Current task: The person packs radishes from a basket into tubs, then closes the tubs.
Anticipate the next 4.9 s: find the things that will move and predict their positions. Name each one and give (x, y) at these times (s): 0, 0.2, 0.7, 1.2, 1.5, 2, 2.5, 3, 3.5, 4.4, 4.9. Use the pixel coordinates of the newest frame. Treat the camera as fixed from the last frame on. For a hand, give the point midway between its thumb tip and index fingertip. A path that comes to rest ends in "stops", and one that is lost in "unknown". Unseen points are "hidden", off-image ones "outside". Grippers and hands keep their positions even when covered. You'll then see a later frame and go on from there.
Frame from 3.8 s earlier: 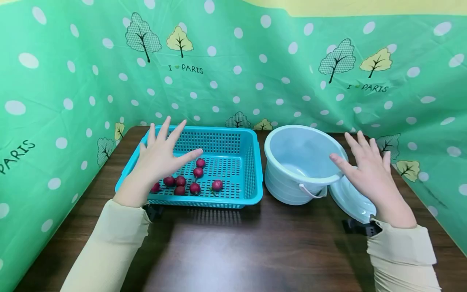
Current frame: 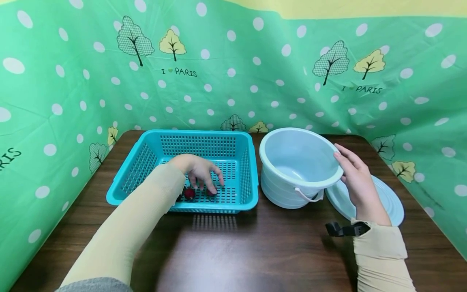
small red radish: (212, 191) (214, 190) (214, 189) (220, 184) (224, 178) (232, 162) (243, 148) (249, 138) (261, 133) (282, 139) (286, 142)
left hand: (226, 190) (223, 190) (222, 194) (228, 188) (232, 182) (243, 165) (253, 150) (260, 139) (273, 134) (293, 139) (297, 142)

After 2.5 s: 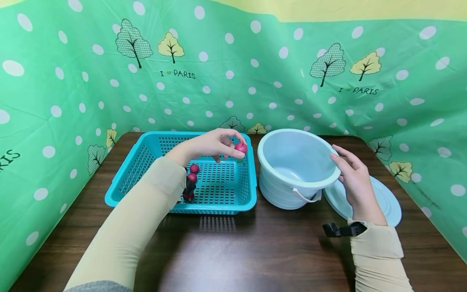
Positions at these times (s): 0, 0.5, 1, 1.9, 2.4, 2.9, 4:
small red radish: (241, 148) (247, 138) (259, 134) (279, 139) (283, 142) hidden hidden
left hand: (251, 151) (258, 139) (271, 135) (290, 140) (294, 142) (295, 144) (253, 137)

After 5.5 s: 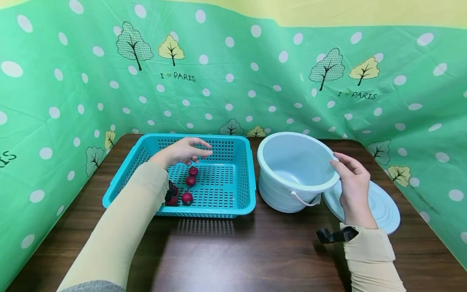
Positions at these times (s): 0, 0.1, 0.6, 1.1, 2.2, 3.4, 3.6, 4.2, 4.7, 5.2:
small red radish: (193, 171) (193, 171) (193, 171) (193, 171) (193, 172) (198, 169) (203, 169) (213, 153) (232, 148) (245, 141)
left hand: (218, 151) (217, 152) (209, 158) (202, 163) (201, 169) (206, 172) (211, 171) (222, 156) (240, 150) (253, 141)

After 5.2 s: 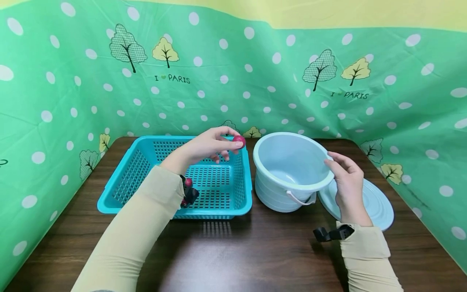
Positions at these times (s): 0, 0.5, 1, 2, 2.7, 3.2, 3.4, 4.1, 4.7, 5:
small red radish: (239, 142) (254, 139) (265, 144) (271, 152) hidden hidden hidden hidden hidden hidden
left hand: (248, 141) (264, 139) (276, 144) (281, 152) (282, 154) (266, 149) (251, 149) (222, 156) (211, 164) (208, 165)

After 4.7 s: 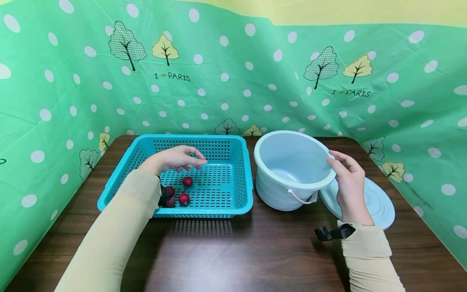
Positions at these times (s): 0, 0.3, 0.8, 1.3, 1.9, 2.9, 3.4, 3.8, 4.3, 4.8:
small red radish: (188, 182) (188, 182) (188, 182) (188, 182) (188, 182) (189, 181) (193, 173) (198, 170) (207, 167) (218, 163)
left hand: (212, 163) (209, 164) (204, 168) (200, 172) (197, 177) (196, 182) (200, 174) (206, 172) (215, 170) (225, 165)

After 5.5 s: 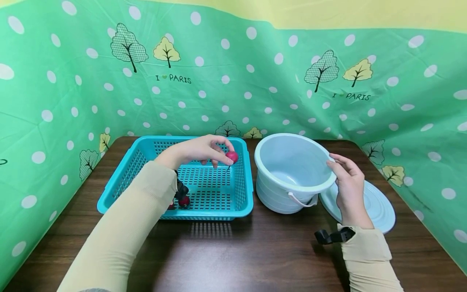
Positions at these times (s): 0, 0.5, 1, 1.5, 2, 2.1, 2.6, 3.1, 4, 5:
small red radish: (231, 157) (241, 152) (249, 148) (256, 144) (267, 144) (268, 144) (275, 145) (279, 149) hidden hidden
left hand: (239, 157) (249, 151) (257, 148) (265, 144) (274, 144) (277, 144) (284, 145) (286, 149) (288, 150) (261, 148)

